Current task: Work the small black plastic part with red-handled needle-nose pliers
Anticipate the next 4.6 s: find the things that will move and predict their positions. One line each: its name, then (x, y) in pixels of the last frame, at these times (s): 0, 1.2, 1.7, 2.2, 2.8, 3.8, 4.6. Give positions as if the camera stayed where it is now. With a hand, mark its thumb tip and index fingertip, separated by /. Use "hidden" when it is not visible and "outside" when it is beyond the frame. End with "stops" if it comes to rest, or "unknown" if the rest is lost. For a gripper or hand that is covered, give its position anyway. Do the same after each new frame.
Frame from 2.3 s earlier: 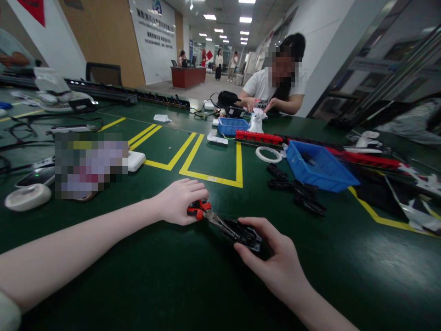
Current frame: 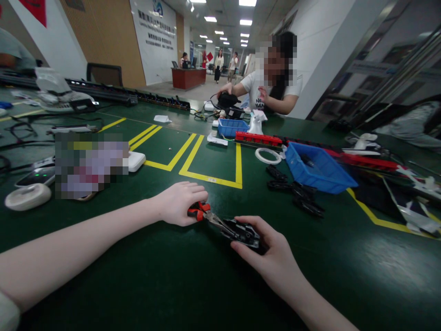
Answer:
small black plastic part: (241, 234) (242, 235) (243, 236) (246, 239) stops
left hand: (197, 214)/(200, 206) (197, 214)/(200, 208) (198, 214)/(200, 208) (198, 215)/(201, 208) (202, 220)/(200, 209) (206, 223)/(199, 209) (205, 224)/(199, 210)

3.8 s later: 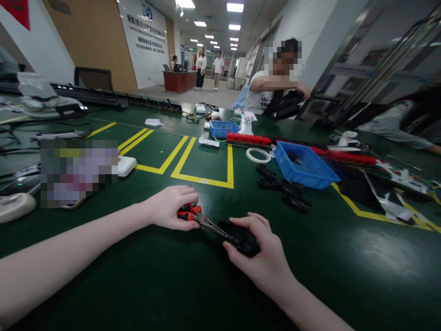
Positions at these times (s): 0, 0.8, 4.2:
small black plastic part: (238, 237) (236, 238) (217, 234)
left hand: (198, 223)/(192, 210) (197, 224)/(192, 211) (185, 194)/(190, 193)

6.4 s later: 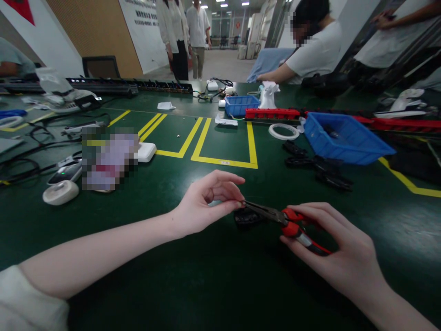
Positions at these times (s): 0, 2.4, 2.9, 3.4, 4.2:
red-handled needle-nose pliers: (288, 222) (303, 225) (308, 225) (313, 225) (304, 225)
small black plastic part: (249, 216) (242, 216) (251, 224) (260, 232) (236, 214)
small metal pin: (244, 202) (253, 204) hidden hidden hidden
left hand: (240, 206)/(245, 182) (239, 224)/(254, 206) (235, 209)/(247, 204) (261, 251)/(276, 212) (245, 223)/(253, 213)
right hand: (284, 232)/(287, 209) (297, 233)/(296, 221) unknown

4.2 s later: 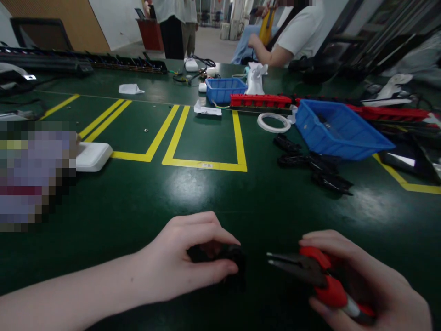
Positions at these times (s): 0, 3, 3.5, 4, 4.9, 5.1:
red-handled needle-nose pliers: (320, 277) (280, 232) stops
small black plastic part: (219, 255) (249, 272) (248, 277) (238, 286) (239, 292) (239, 292)
left hand: (232, 266)/(243, 249) (231, 257)/(243, 229) (234, 259)/(245, 240) (237, 281)/(253, 269) outside outside

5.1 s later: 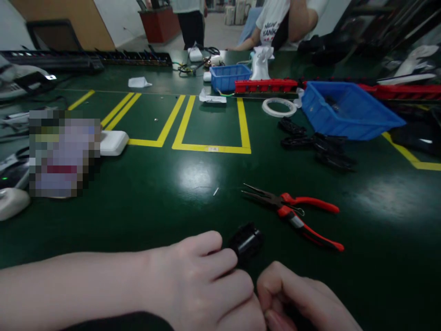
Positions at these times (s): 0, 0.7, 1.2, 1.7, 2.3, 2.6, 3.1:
left hand: (255, 304)/(226, 306) (253, 296)/(243, 233) (242, 261)/(247, 225) (240, 258)/(249, 228) (240, 260)/(249, 231) stops

